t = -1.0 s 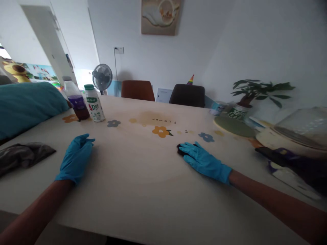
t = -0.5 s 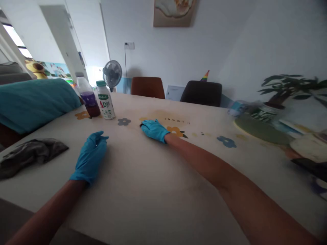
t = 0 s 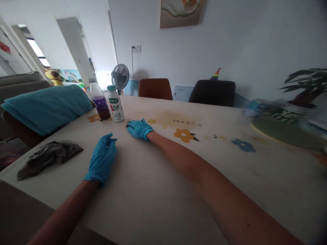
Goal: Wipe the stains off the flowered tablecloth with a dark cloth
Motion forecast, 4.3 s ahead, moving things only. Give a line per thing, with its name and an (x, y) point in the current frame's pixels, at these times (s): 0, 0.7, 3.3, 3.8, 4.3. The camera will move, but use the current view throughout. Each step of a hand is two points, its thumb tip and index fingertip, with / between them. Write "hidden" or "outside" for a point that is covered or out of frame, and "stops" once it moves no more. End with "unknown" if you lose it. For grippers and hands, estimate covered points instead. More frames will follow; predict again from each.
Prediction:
small dark wiping cloth: (129, 125) (213, 158) (195, 118) (185, 126) (197, 160)
right hand: (127, 128)/(126, 126) (213, 167)/(205, 155) (189, 121)/(191, 117) (187, 128)/(182, 125) (200, 170)/(189, 157)

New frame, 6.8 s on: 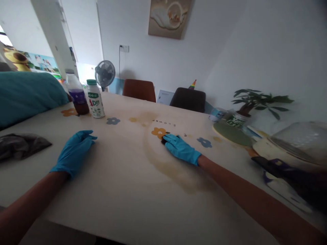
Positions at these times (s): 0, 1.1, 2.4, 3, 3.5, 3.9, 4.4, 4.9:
small dark wiping cloth: (165, 140) (169, 127) (148, 113) (148, 141) (162, 122) (141, 111) (110, 130) (147, 151)
right hand: (164, 144)/(161, 138) (168, 127)/(166, 127) (147, 113)/(146, 113) (151, 145)/(145, 139) (162, 122)/(161, 122) (140, 111)/(140, 112) (109, 133)/(108, 127) (148, 158)/(144, 149)

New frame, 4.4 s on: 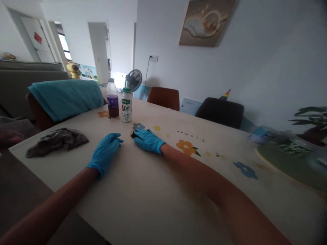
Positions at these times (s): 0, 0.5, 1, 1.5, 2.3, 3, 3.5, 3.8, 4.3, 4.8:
small dark wiping cloth: (135, 135) (171, 166) (199, 140) (184, 124) (168, 152) (202, 182) (156, 137) (169, 132) (197, 164) (163, 177)
right hand: (133, 139)/(132, 133) (172, 175)/(166, 162) (200, 141)/(198, 139) (184, 123)/(184, 125) (170, 158)/(165, 149) (199, 194)/(196, 173) (157, 139)/(155, 135) (170, 133)/(168, 133) (200, 168)/(192, 159) (168, 185)/(156, 175)

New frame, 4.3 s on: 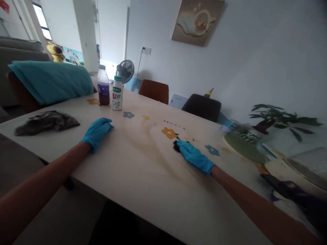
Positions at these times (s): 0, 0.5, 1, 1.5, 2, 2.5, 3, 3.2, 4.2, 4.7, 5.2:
small dark wiping cloth: (177, 146) (149, 154) (141, 122) (174, 127) (192, 142) (197, 148) (183, 126) (167, 119) (150, 144) (162, 149) (158, 142)
left hand: (109, 126)/(112, 122) (109, 126)/(112, 122) (111, 125)/(112, 122) (110, 126)/(112, 122) (111, 126)/(112, 123) (110, 126)/(112, 125) (111, 126)/(112, 126) (113, 125)/(112, 124) (110, 126)/(111, 122) (153, 139)/(153, 130) (165, 148)/(164, 142)
right hand: (179, 148)/(174, 143) (152, 159)/(144, 153) (141, 123)/(140, 122) (174, 129)/(172, 130) (194, 145)/(191, 142) (199, 152)/(194, 147) (183, 126)/(181, 127) (167, 120)/(165, 120) (150, 145)/(144, 141) (220, 150)/(203, 152) (234, 158)/(222, 163)

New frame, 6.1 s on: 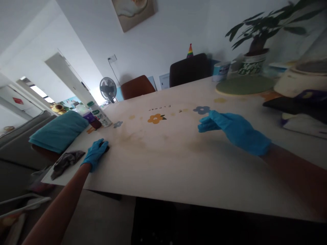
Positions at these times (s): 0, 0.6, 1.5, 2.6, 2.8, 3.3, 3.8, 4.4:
small dark wiping cloth: (138, 132) (165, 124) (110, 135) (169, 138) (195, 162) (175, 120) (172, 131) (162, 135)
right hand: (208, 111)/(201, 123) (207, 111)/(201, 123) (209, 112)/(201, 125) (217, 103)/(210, 116) (217, 101)/(210, 117) (215, 102)/(208, 116) (212, 104)/(209, 118) (208, 108)/(204, 122)

